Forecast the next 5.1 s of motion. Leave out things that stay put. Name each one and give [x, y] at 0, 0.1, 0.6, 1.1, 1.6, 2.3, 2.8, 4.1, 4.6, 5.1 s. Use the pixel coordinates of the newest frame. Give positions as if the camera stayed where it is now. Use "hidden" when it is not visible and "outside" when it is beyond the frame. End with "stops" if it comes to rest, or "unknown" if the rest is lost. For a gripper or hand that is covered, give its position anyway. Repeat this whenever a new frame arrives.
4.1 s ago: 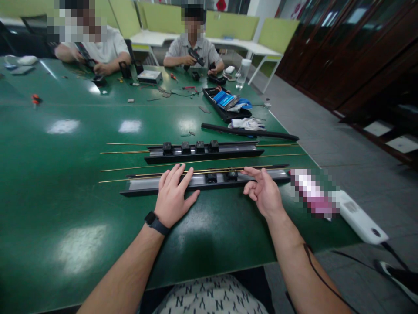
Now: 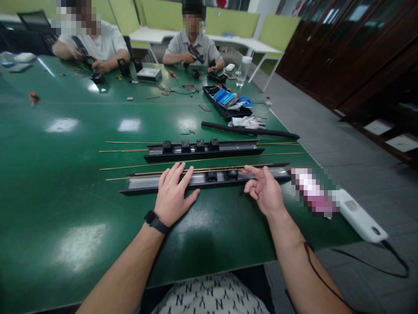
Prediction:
thin brass rod: [223, 169] [223, 169] [223, 169] [226, 169] [225, 169] [227, 169] [227, 169] [229, 168] stops

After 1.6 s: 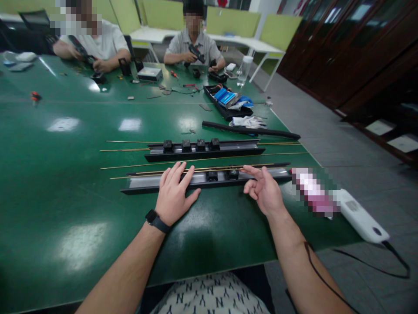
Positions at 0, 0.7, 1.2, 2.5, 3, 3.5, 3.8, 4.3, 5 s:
thin brass rod: [226, 168] [228, 168] [228, 169] [230, 168] [232, 168] stops

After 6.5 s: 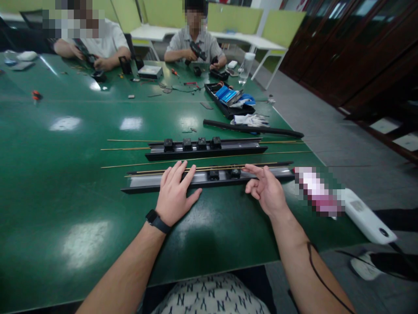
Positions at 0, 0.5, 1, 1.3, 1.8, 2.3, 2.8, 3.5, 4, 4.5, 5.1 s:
thin brass rod: [238, 167] [242, 166] [242, 166] [243, 166] [245, 166] [246, 166] stops

